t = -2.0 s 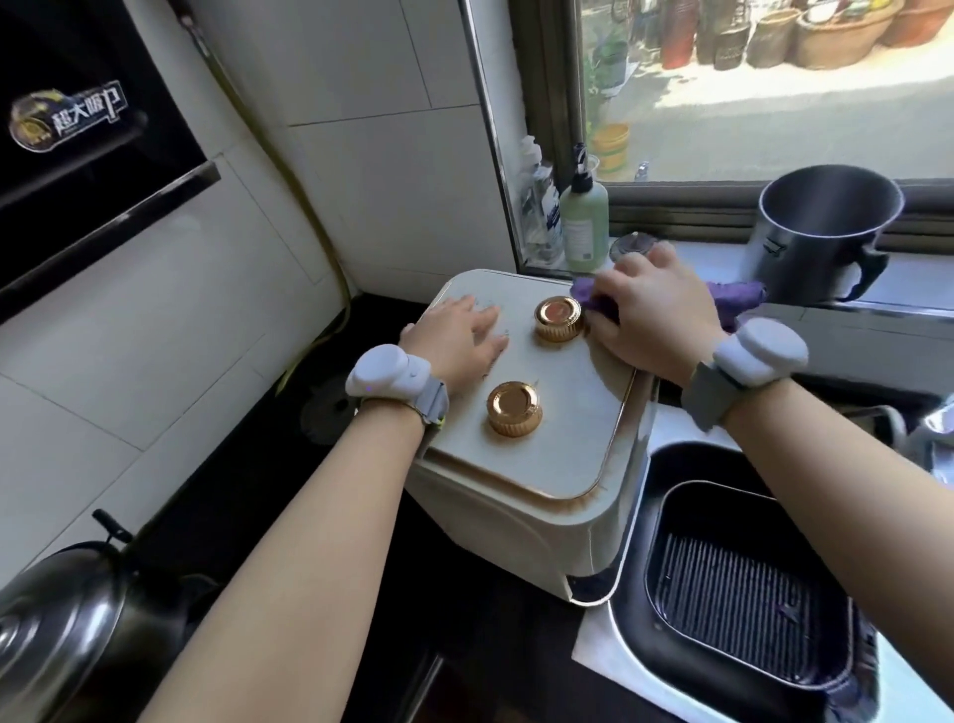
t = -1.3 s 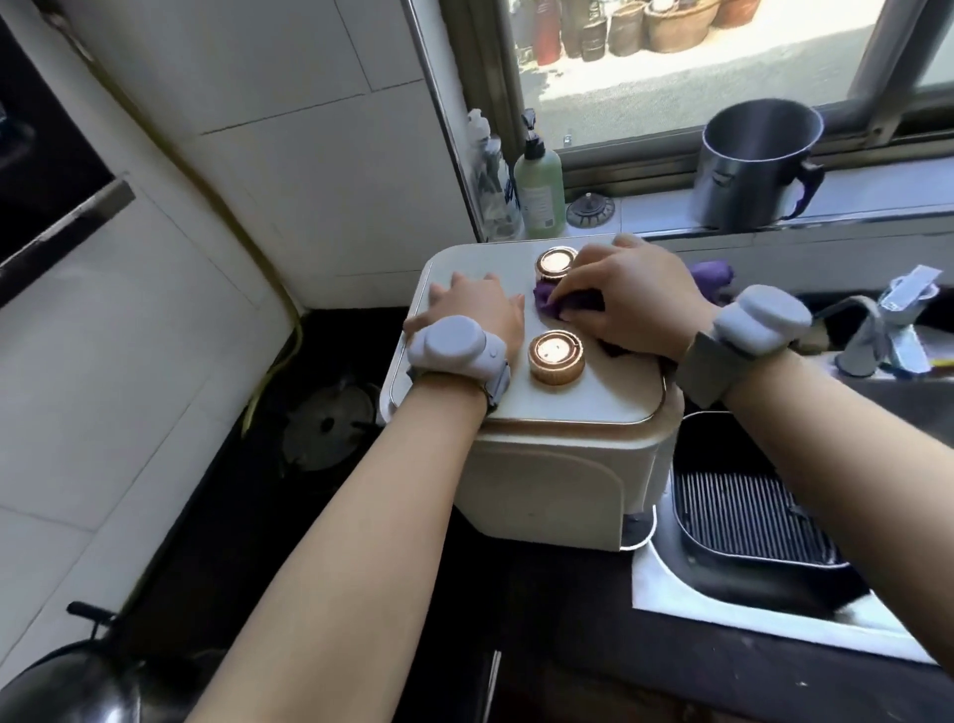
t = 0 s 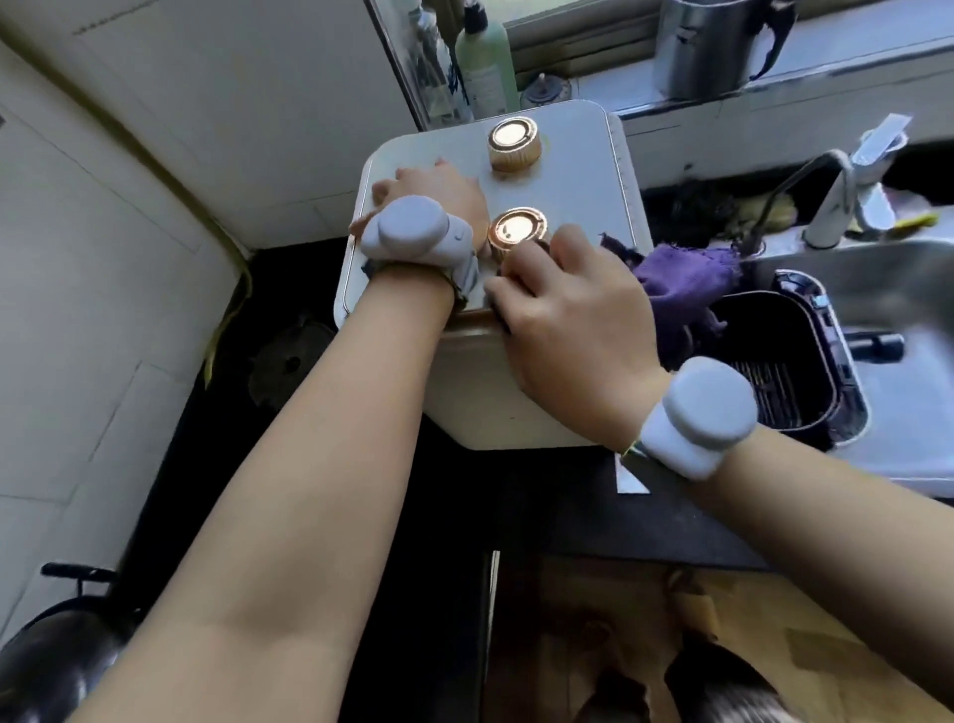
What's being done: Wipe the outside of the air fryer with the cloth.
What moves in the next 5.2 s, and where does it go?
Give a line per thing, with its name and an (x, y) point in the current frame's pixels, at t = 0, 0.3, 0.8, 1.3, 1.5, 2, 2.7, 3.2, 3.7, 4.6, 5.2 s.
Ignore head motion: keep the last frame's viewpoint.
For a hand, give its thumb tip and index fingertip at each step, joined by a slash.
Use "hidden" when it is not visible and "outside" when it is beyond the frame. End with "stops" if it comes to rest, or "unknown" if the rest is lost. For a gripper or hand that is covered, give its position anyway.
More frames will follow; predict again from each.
purple cloth: (674, 291) (608, 281) (563, 413) (534, 442) (523, 453) (540, 346) (599, 347) (590, 392) (527, 424) (633, 385) (632, 475)
left hand: (457, 177)/(434, 188) (474, 196)/(439, 171) (464, 186)/(446, 191) (465, 273)/(453, 239) (469, 277)/(454, 239) (459, 259)/(444, 254) (459, 266)/(449, 267) (460, 265)/(448, 269) (457, 263)/(445, 266) (504, 237)/(483, 218) (502, 248)/(480, 235)
right hand: (527, 293)/(523, 301) (570, 293)/(566, 245) (507, 417)/(470, 402) (491, 394)/(463, 379) (528, 433)/(526, 411) (455, 371)/(513, 306) (535, 308)/(616, 278) (593, 384)/(633, 365) (450, 466)/(432, 430) (601, 385)/(587, 381) (655, 431)/(634, 439)

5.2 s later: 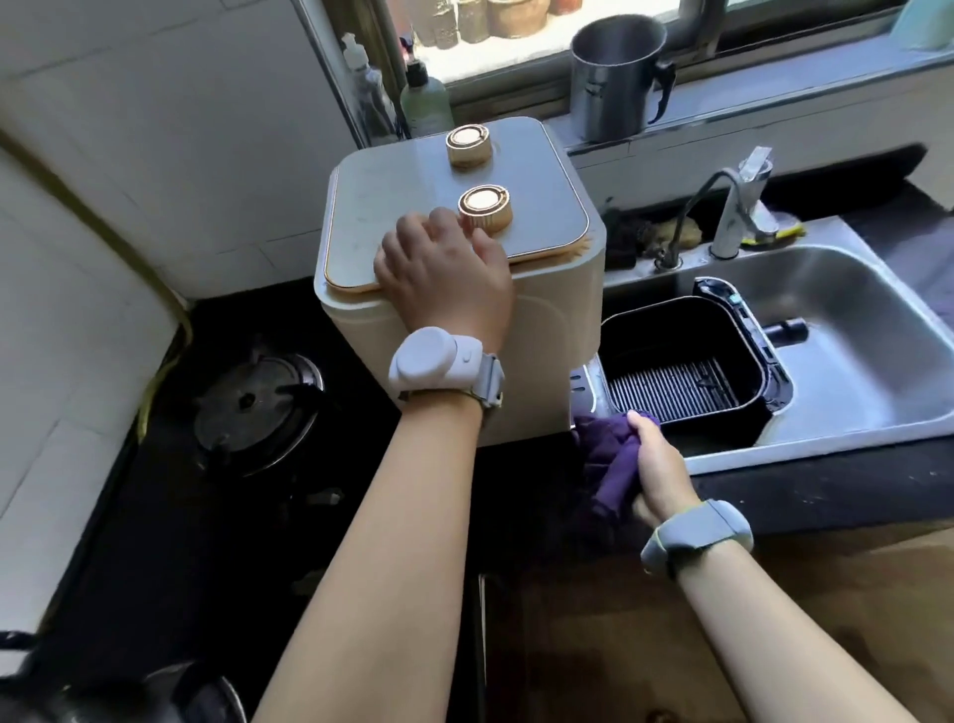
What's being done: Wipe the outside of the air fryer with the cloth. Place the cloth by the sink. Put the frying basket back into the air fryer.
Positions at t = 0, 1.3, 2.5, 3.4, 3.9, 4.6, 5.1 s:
purple cloth: (607, 459) (941, 298) (861, 287) outside outside (868, 204) (868, 204)
left hand: (472, 235)/(448, 230) (884, 320)/(897, 318) (825, 240)/(821, 270) outside outside/(937, 340) (873, 238)/(855, 215) (812, 273)/(810, 275)
right hand: (621, 414)/(603, 425) (936, 234)/(927, 248) (939, 254)/(915, 214) outside outside (880, 240)/(867, 209) (831, 266)/(807, 268)

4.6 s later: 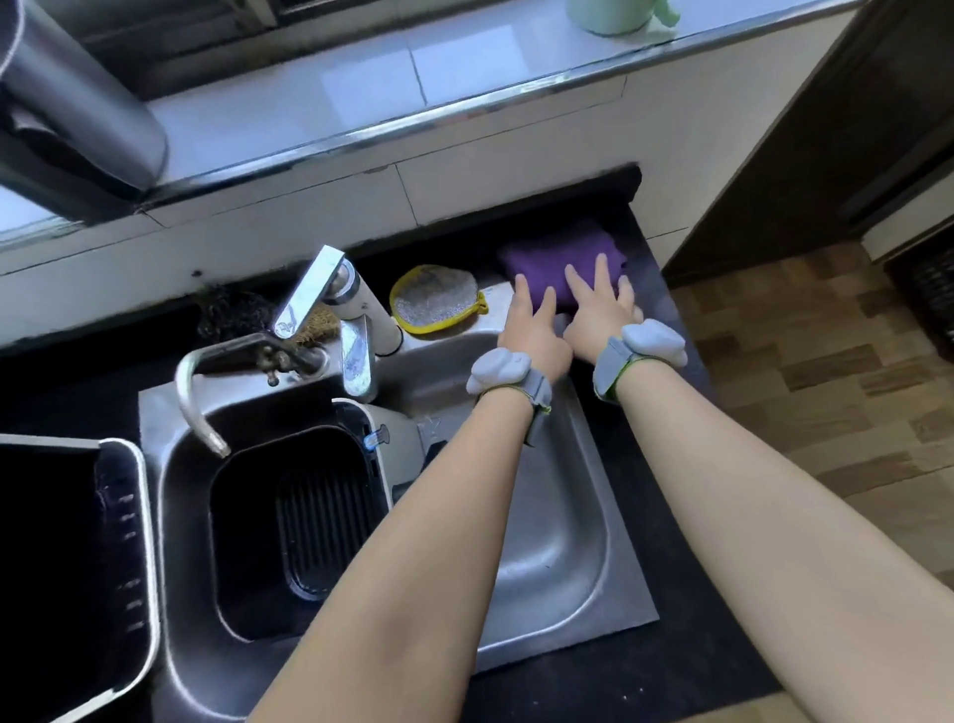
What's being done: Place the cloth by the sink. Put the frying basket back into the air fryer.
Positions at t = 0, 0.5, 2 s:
white air fryer with copper knobs: (52, 566) (52, 566) outside
black frying basket with handle: (303, 522) (303, 522) (283, 548)
left hand: (554, 333)/(547, 284) (453, 416)/(462, 406) (44, 693)/(109, 714)
right hand: (573, 323)/(570, 266) (480, 400)/(463, 391) (422, 527)/(432, 527)

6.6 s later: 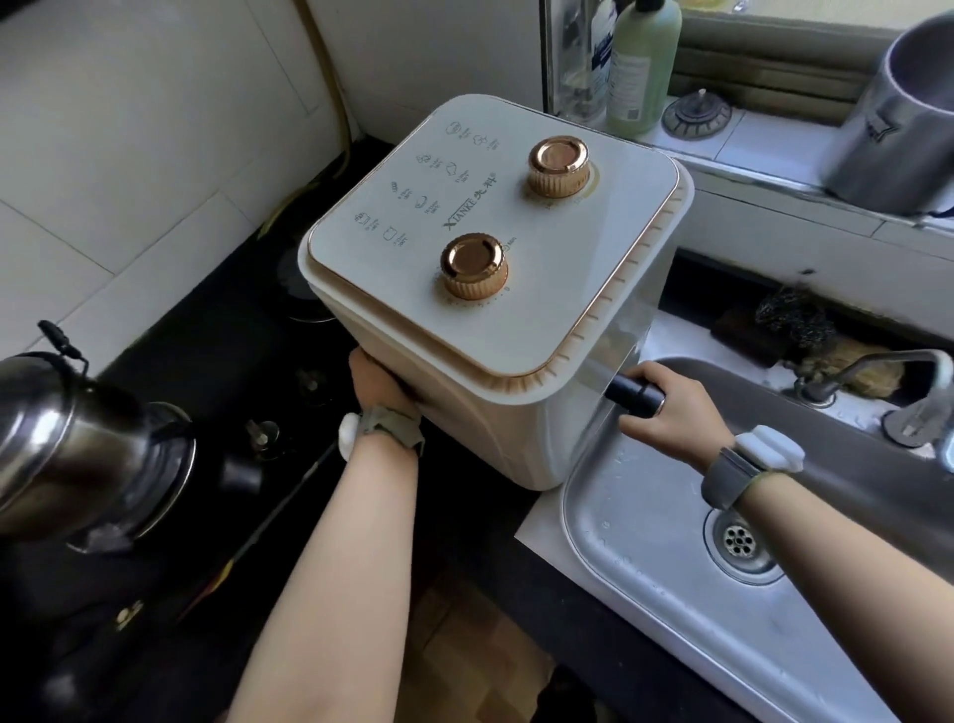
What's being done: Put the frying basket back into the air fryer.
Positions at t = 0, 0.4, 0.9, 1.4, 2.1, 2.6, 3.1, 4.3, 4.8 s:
white air fryer with copper knobs: (499, 306) (505, 305) (507, 308) (500, 311) (508, 331) (573, 310) (562, 274) (580, 241) (581, 237)
black frying basket with handle: (596, 405) (604, 405) (603, 414) (602, 416) (609, 442) (583, 451) (522, 406) (515, 344) (511, 341)
left hand: (368, 339)/(396, 331) (432, 392)/(448, 385) (438, 378)/(472, 367) (436, 380)/(475, 370) (442, 393)/(469, 405) unknown
right hand: (624, 420)/(624, 396) (623, 419)/(629, 399) (614, 426)/(623, 406) (616, 433)/(624, 414) (611, 464)/(621, 443) (563, 475)/(588, 456) (478, 400)/(517, 413) (470, 335)/(518, 356) (471, 332)/(520, 355)

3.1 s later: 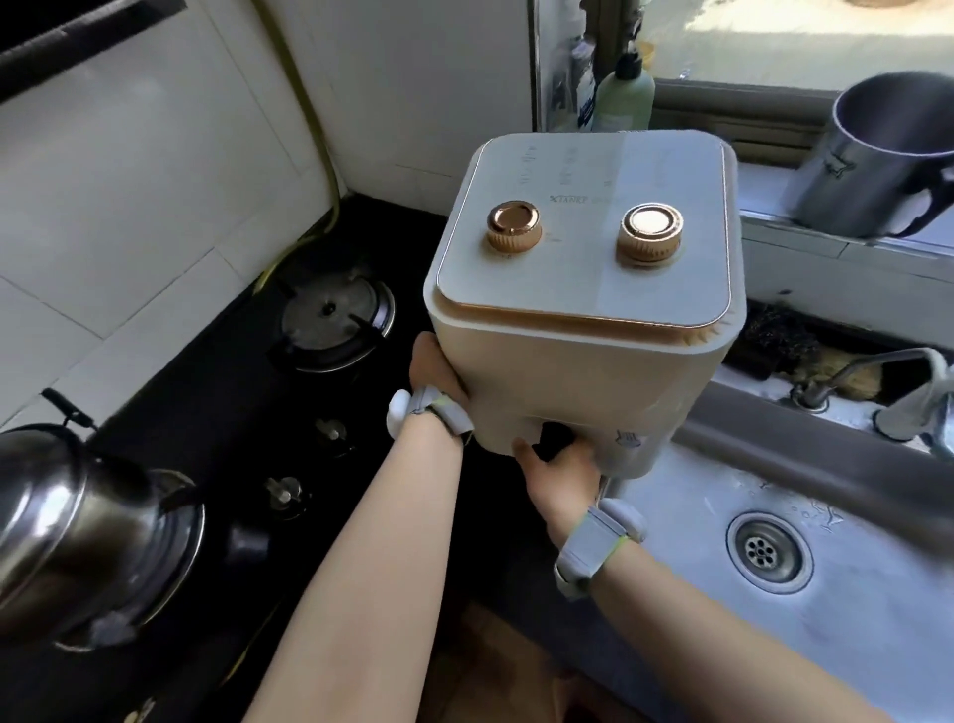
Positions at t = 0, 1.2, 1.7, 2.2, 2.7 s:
white air fryer with copper knobs: (584, 306) (593, 275) (595, 271) (600, 271) (586, 269)
black frying basket with handle: (555, 435) (537, 376) stops
left hand: (436, 334)/(456, 339) (448, 287)/(481, 299) (452, 296)/(473, 305) (472, 318)/(456, 323) (486, 347)/(505, 347)
right hand: (513, 433)/(548, 444) (493, 371)/(538, 388) (494, 368)/(540, 387) (497, 365)/(536, 388) (495, 366)/(521, 390)

